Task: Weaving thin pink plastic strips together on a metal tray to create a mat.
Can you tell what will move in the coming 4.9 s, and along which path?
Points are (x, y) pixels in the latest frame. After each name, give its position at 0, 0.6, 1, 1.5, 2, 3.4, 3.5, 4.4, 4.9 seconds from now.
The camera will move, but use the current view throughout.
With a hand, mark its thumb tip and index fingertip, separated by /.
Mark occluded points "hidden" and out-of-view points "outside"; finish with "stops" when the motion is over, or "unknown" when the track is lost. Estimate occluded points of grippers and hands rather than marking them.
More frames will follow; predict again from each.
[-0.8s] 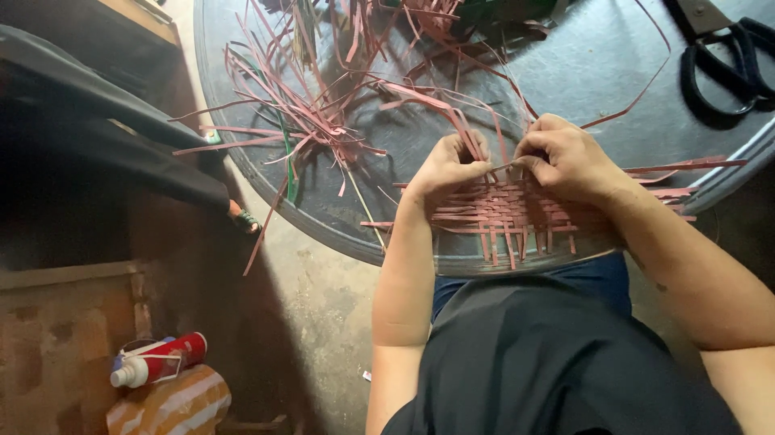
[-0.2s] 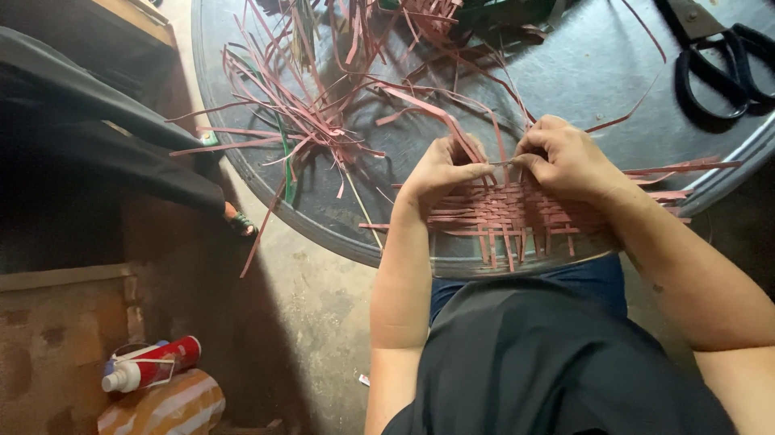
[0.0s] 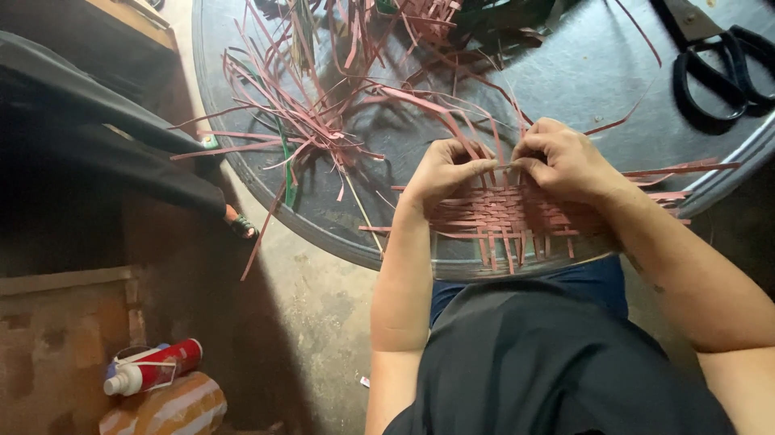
long pink plastic strip: (509, 167) (504, 169) (505, 168) (503, 166) (504, 167) (507, 172) (505, 173) (485, 176) (487, 176)
left hand: (491, 167)/(488, 162) (481, 159)/(490, 154) (485, 159)/(474, 165) (482, 177)/(477, 179) (463, 179)/(456, 184) (449, 185)/(442, 186) (453, 184)/(443, 188) (459, 157)/(447, 154) (445, 168)/(442, 171)
right hand: (518, 164)/(519, 163) (514, 166)/(516, 164) (512, 163)/(514, 160) (510, 163)/(510, 157) (503, 169)/(506, 154) (511, 172)/(523, 154) (506, 166)/(505, 165) (470, 178)/(471, 176) (470, 177)/(469, 176)

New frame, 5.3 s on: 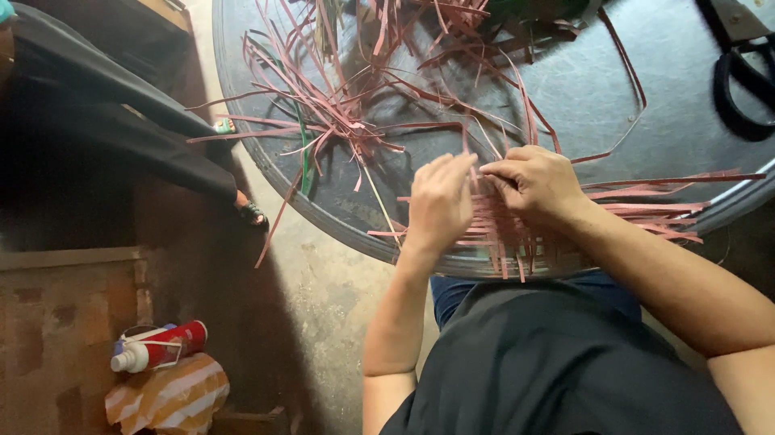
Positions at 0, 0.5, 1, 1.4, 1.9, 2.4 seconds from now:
long pink plastic strip: (509, 173) (533, 165) (568, 160) (568, 166) (562, 167) (578, 167)
left hand: (465, 177)/(478, 155) (506, 209)/(482, 178) (507, 211)/(485, 175) (511, 213)/(476, 168) (511, 214)/(478, 172) (509, 217)/(482, 175)
right hand: (489, 176)/(488, 172) (557, 158)/(553, 144) (584, 160)/(580, 160) (573, 162)/(578, 166) (560, 170)/(563, 159) (595, 157)/(595, 168)

